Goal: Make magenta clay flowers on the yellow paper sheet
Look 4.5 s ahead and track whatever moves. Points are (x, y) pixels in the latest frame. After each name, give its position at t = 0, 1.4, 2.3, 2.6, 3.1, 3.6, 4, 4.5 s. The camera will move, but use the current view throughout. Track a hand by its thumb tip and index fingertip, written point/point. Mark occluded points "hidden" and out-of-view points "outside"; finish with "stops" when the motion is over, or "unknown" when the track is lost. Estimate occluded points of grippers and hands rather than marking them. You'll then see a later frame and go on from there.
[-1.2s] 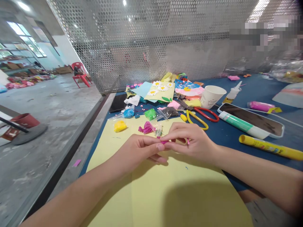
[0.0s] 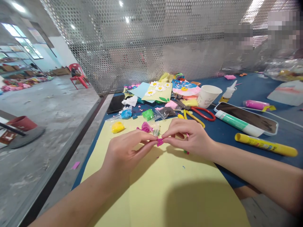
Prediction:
bag of magenta clay: (147, 127) (147, 127) (147, 127) (147, 127) (147, 127) (149, 129) (148, 129) (152, 133)
left hand: (156, 143)/(158, 142) (155, 142)/(156, 135) (150, 146)/(161, 147) (149, 146)/(161, 147) (147, 140)/(156, 143) (147, 130)/(149, 126) (147, 131)/(148, 123) (153, 130)/(152, 131)
right hand: (164, 139)/(162, 141) (164, 141)/(162, 143) (164, 144)/(164, 146) (166, 145)/(163, 144) (167, 146)/(164, 149) (166, 140)/(160, 141) (163, 133)/(154, 131) (160, 134)/(158, 135)

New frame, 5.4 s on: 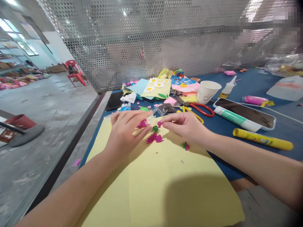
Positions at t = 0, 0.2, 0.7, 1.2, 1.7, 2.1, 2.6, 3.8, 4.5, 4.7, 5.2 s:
pink sculpting tool: (183, 119) (180, 127) (185, 122) (178, 141) (183, 129) (177, 126) (179, 135) (176, 144) (178, 126) (179, 123) (177, 126)
left hand: (152, 126)/(152, 115) (158, 133)/(160, 128) (153, 129)/(158, 126) (156, 134)/(161, 138) (154, 132)/(159, 132) (152, 134)/(155, 132) (155, 149)/(163, 150) (157, 151)/(158, 144) (155, 139)/(155, 139) (153, 137)/(154, 137) (155, 139)/(158, 139)
right hand: (162, 126)/(158, 127) (160, 134)/(159, 141) (166, 125)/(158, 127) (167, 135)/(148, 130) (193, 107)/(173, 129) (165, 131)/(163, 132) (171, 143)/(169, 147) (168, 150)/(163, 154) (166, 135)/(166, 135) (167, 130)/(168, 132) (167, 134)/(167, 135)

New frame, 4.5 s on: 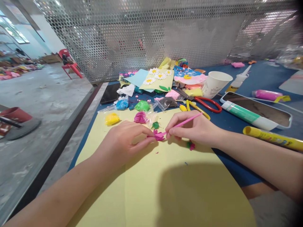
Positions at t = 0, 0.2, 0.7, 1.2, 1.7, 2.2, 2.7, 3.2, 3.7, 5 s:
left hand: (155, 138)/(154, 137) (152, 136)/(153, 136) (155, 138)/(159, 137) (154, 139)/(157, 139) (155, 140)/(155, 142) (155, 137)/(152, 139) (156, 138)/(156, 140) (158, 142)/(159, 143) (156, 140)/(157, 141) (157, 136)/(156, 135)
right hand: (168, 133)/(168, 133) (169, 128)/(171, 130) (169, 133)/(169, 133) (168, 130)/(168, 130) (167, 132)/(166, 132) (168, 132)/(167, 134) (169, 130)/(168, 131) (169, 132)/(168, 135) (168, 128)/(161, 131) (160, 136)/(160, 136)

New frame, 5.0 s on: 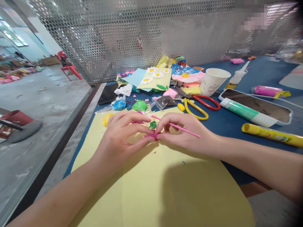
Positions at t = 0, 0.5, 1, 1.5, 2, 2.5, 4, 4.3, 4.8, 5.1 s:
pink sculpting tool: (176, 127) (178, 128) (178, 130) (177, 132) (175, 131) (176, 129) (178, 130) (177, 133) (174, 133) (168, 139)
left hand: (153, 136)/(153, 135) (156, 139)/(153, 136) (156, 138)/(155, 140) (157, 139)/(155, 135) (151, 134)/(153, 137) (153, 136)/(151, 132) (159, 143)/(153, 133) (153, 134)/(152, 138) (144, 132)/(145, 126) (137, 126)/(140, 130)
right hand: (157, 136)/(157, 136) (160, 134)/(158, 138) (157, 137)/(155, 139) (162, 135)/(156, 141) (156, 138)/(152, 138) (159, 135)/(154, 136) (161, 132)/(157, 139) (159, 135)/(153, 141) (159, 136)/(153, 141) (154, 142)/(150, 147)

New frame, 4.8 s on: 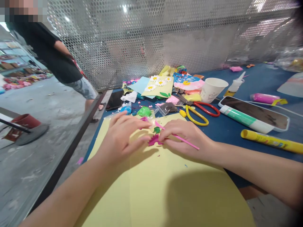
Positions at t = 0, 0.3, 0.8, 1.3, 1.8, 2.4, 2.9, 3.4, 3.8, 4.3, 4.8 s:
pink sculpting tool: (178, 137) (172, 143) (172, 139) (173, 136) (173, 142) (172, 142) (198, 124) (189, 136) (185, 123) (185, 119) (189, 113)
left hand: (151, 136)/(152, 130) (144, 130)/(147, 134) (154, 146)/(152, 146) (152, 145)/(148, 147) (152, 143)/(146, 147) (147, 142)/(150, 148) (143, 136)/(148, 143) (139, 129)/(147, 130) (143, 127)/(145, 118) (142, 127)/(141, 122) (143, 127)/(142, 123)
right hand: (163, 139)/(159, 144) (159, 145)/(156, 150) (158, 145)/(156, 147) (163, 140)/(155, 144) (165, 144)/(157, 150) (166, 144)/(157, 150) (175, 116)/(164, 124) (185, 137)/(187, 146) (177, 127)/(170, 130) (173, 125)/(166, 122) (173, 114)/(174, 121)

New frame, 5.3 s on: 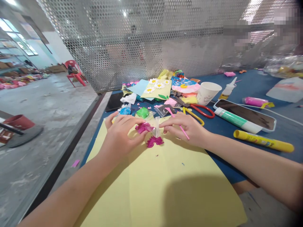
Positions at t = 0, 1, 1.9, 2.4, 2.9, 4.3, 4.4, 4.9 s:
pink sculpting tool: (178, 125) (175, 132) (179, 130) (177, 136) (185, 123) (186, 119) (185, 121) (183, 126)
bag of magenta clay: (145, 128) (153, 137) (146, 128) (141, 124) stops
left hand: (147, 130)/(144, 127) (154, 136)/(153, 134) (151, 134)/(154, 123) (159, 142)/(162, 141) (149, 132)/(149, 131) (143, 132)/(136, 137) (146, 132)/(136, 139) (144, 135)/(147, 134)
right hand: (165, 128)/(158, 131) (161, 137)/(159, 141) (159, 135)/(159, 139) (156, 145)/(155, 148) (164, 123)/(164, 129) (166, 121)/(167, 124) (167, 119)/(163, 127) (164, 128)/(174, 139)

